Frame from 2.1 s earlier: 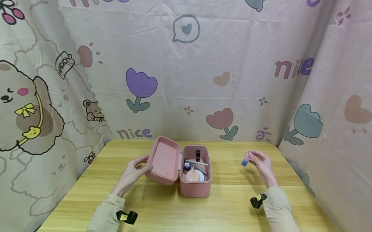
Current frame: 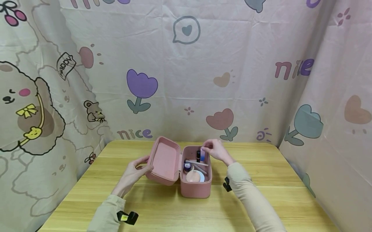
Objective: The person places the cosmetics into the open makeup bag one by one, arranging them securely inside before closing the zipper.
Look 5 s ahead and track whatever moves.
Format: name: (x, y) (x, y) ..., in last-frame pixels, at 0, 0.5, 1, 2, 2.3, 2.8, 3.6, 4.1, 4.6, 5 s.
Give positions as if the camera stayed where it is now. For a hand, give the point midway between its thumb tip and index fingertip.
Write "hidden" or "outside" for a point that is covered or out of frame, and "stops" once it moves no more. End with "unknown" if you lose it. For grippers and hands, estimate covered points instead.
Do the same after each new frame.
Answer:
blue and pink cosmetic tube: (202, 155) (203, 159) (202, 163) (203, 162) (203, 162) (203, 162) (203, 162) (203, 162) (203, 162) hidden
left hand: (147, 163) (147, 162) (147, 162) (147, 161) (147, 161) (149, 159) (155, 158) (161, 160) (171, 161) (175, 162)
right hand: (199, 149) (197, 155) (198, 158) (210, 149) (214, 152) (213, 161) (210, 170) stops

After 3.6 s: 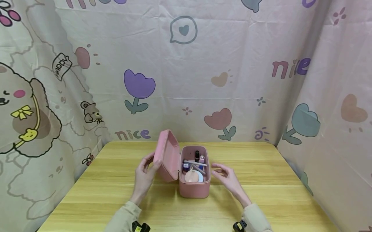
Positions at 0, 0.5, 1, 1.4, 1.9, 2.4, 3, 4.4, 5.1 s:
left hand: (153, 159) (159, 160) (169, 161) (173, 162) (168, 163) (176, 166) (177, 167) (175, 173) (174, 174)

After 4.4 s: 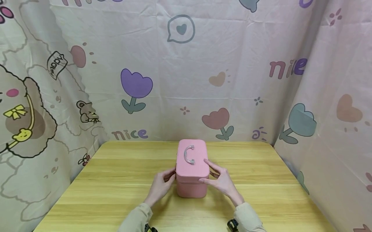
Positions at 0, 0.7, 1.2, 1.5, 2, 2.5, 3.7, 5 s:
left hand: (172, 173) (172, 174) (171, 176) (169, 177) (169, 184) (172, 189) (189, 192) (180, 177)

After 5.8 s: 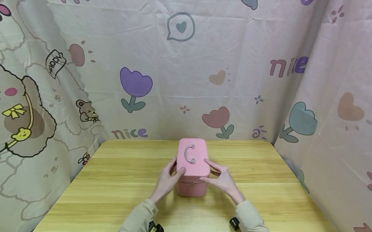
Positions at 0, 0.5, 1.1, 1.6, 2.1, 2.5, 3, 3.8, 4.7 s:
right hand: (200, 171) (202, 169) (197, 192) (187, 194) (190, 192) (191, 193) (192, 192) (209, 190) (201, 188)

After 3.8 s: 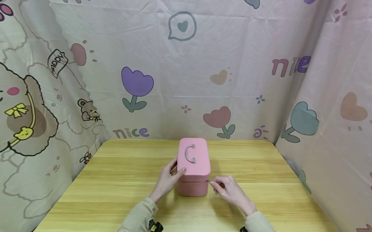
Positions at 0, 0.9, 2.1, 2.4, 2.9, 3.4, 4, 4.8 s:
right hand: (210, 189) (202, 188) (194, 189) (196, 188) (203, 184) (197, 188) (194, 188) (192, 187)

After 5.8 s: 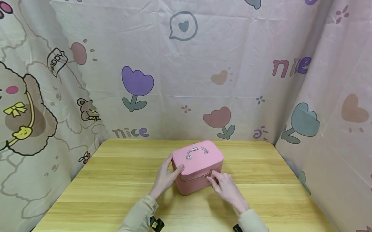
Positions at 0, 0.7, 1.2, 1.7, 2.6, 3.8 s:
right hand: (206, 183) (210, 182) (206, 185) (204, 187) (206, 186) (221, 184)

